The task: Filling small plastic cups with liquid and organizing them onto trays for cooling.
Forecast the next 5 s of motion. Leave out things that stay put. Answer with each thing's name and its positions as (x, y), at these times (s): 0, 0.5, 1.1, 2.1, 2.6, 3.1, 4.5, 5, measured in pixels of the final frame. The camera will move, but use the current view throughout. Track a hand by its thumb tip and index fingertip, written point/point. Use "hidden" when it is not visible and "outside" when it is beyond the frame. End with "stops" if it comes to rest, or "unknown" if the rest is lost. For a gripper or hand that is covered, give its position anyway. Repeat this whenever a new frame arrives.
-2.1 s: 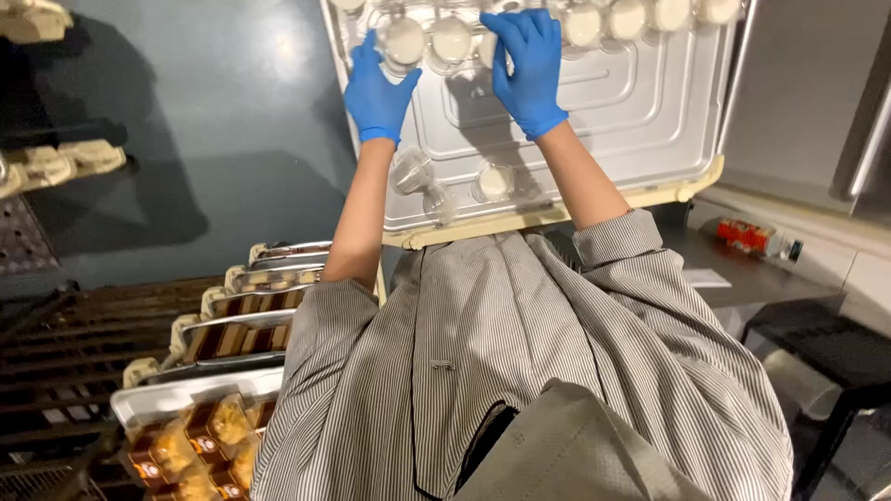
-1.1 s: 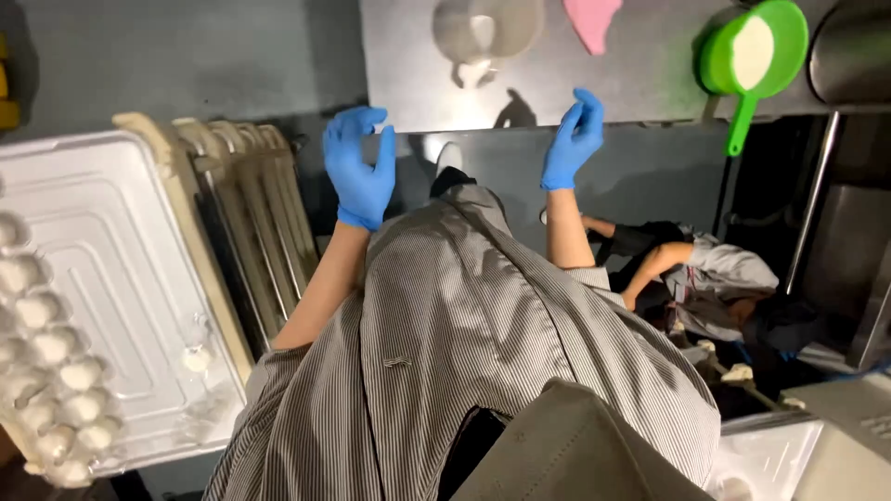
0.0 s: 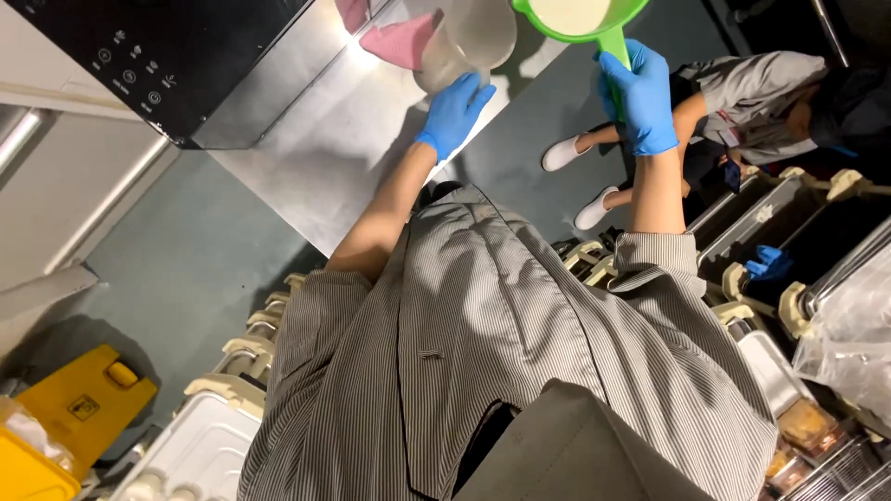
translucent measuring pitcher: (469, 39) outside outside outside outside (476, 3) outside outside
green plastic scoop: (581, 14) outside outside outside outside outside outside outside
left hand: (490, 89)/(475, 92) (530, 43)/(513, 47) (534, 27)/(522, 33) (505, 25)/(495, 32) (497, 41)/(491, 47) (494, 41)/(491, 43) (495, 41)/(494, 37) (495, 41)/(494, 45)
right hand: (604, 55)/(598, 60) (622, 10)/(629, 5) outside (572, 11)/outside (558, 21)/outside (554, 25)/outside (554, 25)/(559, 0) (588, 23)/(581, 22)

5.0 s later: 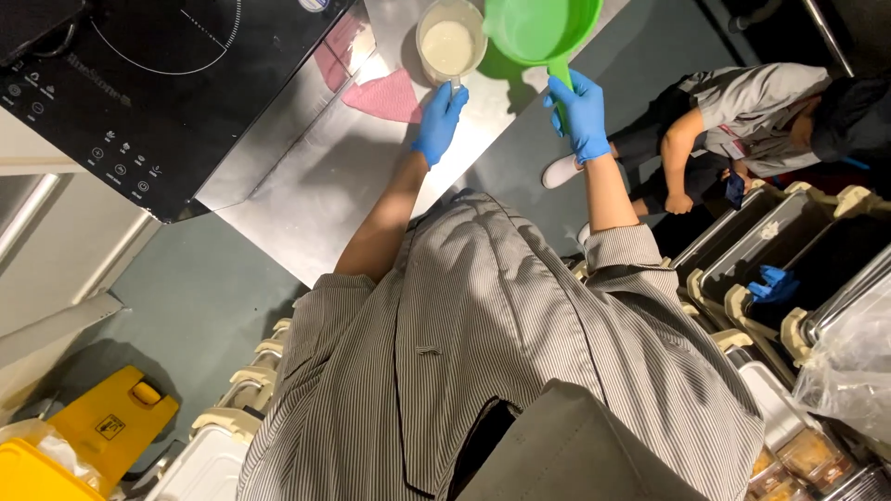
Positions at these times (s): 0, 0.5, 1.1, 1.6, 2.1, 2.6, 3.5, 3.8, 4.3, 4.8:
translucent measuring pitcher: (451, 42) (443, 65) (447, 73) (334, 252) (318, 491) outside outside outside outside outside
green plastic scoop: (542, 24) (529, 9) (529, 9) (529, 9) (529, 9) hidden hidden hidden hidden hidden
small plastic cup of white liquid: hidden hidden hidden hidden (340, 445) (340, 445) (340, 445) (339, 456) (340, 462) (341, 482)
left hand: (464, 94)/(465, 96) (469, 123)/(462, 104) (356, 327)/(362, 316) outside (347, 499)/outside outside outside outside outside outside
right hand: (550, 79)/(544, 76) (598, 91)/(594, 84) (480, 112)/(470, 91) (368, 267)/(352, 267) outside outside outside outside outside outside

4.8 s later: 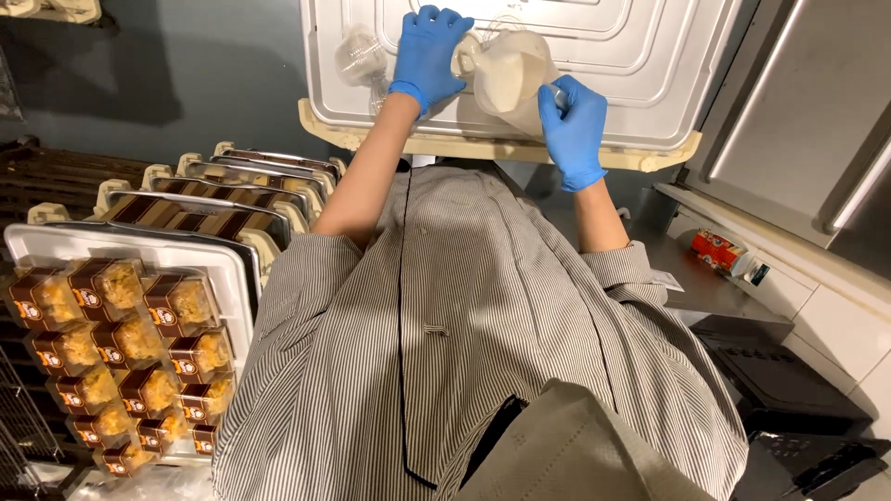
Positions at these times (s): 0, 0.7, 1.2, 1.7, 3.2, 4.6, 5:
translucent measuring pitcher: (517, 79) (561, 46) (582, 53) stops
small plastic cup of white liquid: (464, 54) (440, 33) (421, 29) (417, 32) outside outside outside
small clear plastic cup: (359, 57) (359, 57) (359, 57) (359, 57) (359, 57) (370, 69) (375, 47)
left hand: (462, 77)/(471, 20) (450, 65)/outside outside unknown
right hand: (542, 87)/(549, 102) (605, 69)/(598, 81) (512, 94)/(503, 92) outside outside (350, 32)/(373, 39) (375, 71)/(368, 62)

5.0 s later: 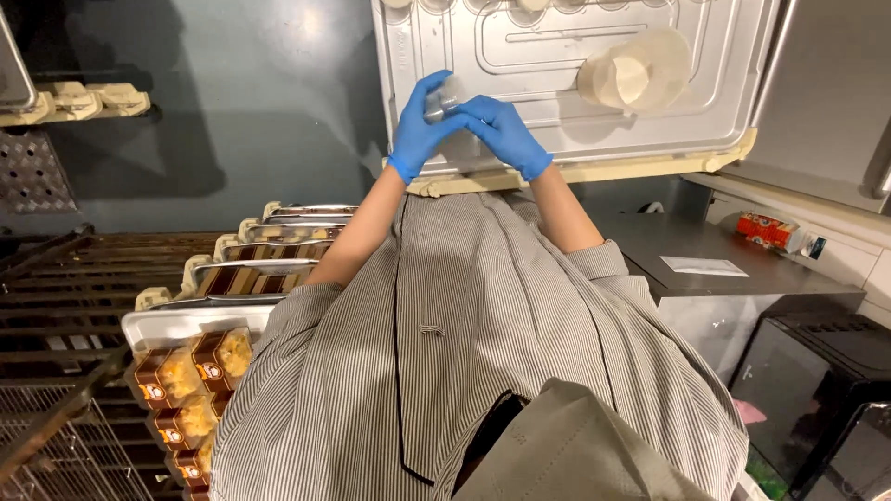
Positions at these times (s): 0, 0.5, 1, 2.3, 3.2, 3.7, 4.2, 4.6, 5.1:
small clear plastic cup: (445, 100) (468, 98) (426, 58) (400, 62) stops
small clear plastic cup: hidden (424, 114) (343, 125) (418, 120) (441, 59) stops
small clear plastic cup: hidden hidden hidden hidden (398, 91) (426, 114) (490, 60) (489, 60) (544, 43)
small clear plastic cup: hidden hidden hidden hidden hidden hidden (395, 107) (431, 100) (501, 49)
left hand: (462, 119)/(445, 78) (439, 114)/(428, 80) (323, 116)/(323, 93) (441, 130)/(412, 89) (404, 92)/(388, 70) (454, 131)/(423, 85) (390, 96)/(376, 69) (409, 96)/(407, 71) (527, 48)/(520, 44)
right hand: (463, 123)/(454, 115) (478, 101)/(468, 100) (422, 109)/(421, 109) (426, 105)/(415, 113) (442, 74)/(436, 59) (441, 105)/(424, 112) (504, 64)/(498, 49) (506, 93)/(494, 64) (685, 129)/(708, 113)

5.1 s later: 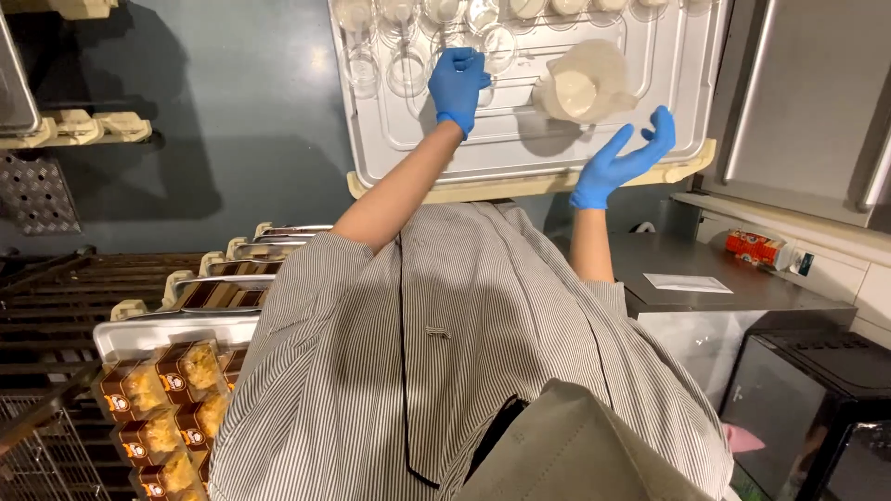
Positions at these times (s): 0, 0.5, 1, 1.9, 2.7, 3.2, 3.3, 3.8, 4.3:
translucent measuring pitcher: (582, 84) (580, 82) (575, 71) (550, 71) (548, 72) (540, 65) (530, 63) (508, 53) (505, 53)
small clear plastic cup: (496, 50) (492, 67) (487, 70) (494, 64) (494, 64) (494, 64) (494, 64) hidden hidden
left hand: (479, 55)/(474, 52) (489, 65)/(479, 68) (483, 76)/(480, 79) (486, 80)/(489, 84) (455, 77)/(461, 85) (455, 74)/(461, 77) (456, 75)/(461, 78) (456, 76)/(462, 80) (417, 83)/(428, 95)
right hand: (626, 126)/(647, 110) (615, 101)/(615, 100) (609, 80)/(618, 84) (560, 69)/(581, 71) (563, 66)/(583, 70) (572, 56)/(583, 58) (560, 53)/(572, 54) (522, 41)/(544, 40) (515, 43)/(537, 42)

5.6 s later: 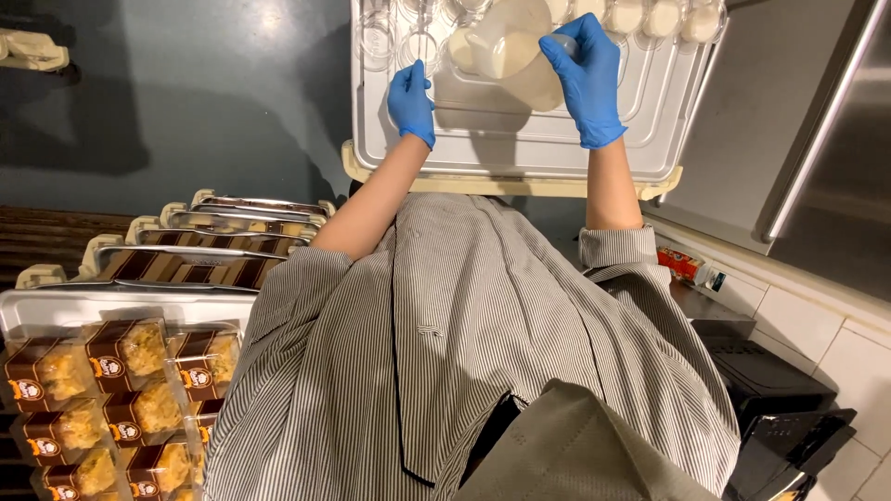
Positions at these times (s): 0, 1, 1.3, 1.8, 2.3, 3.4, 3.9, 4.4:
translucent measuring pitcher: (515, 53) (480, 41) (481, 41) (480, 41) (480, 46) (415, 32) (412, 31) (439, 52)
left hand: (418, 62)/(424, 69) (448, 62)/(452, 66) (442, 62)/(450, 67) (440, 68)/(440, 72) (378, 74)/(341, 51) (399, 59)/(365, 15) (396, 59)/(362, 13) (390, 72)/(348, 15)
right hand: (544, 42)/(559, 45) (491, 38)/(514, 37) (491, 36)/(515, 35) (490, 37)/(513, 35) (498, 36)/(518, 37) (423, 32)/(446, 25) (420, 35)/(444, 29) (469, 46)/(484, 48)

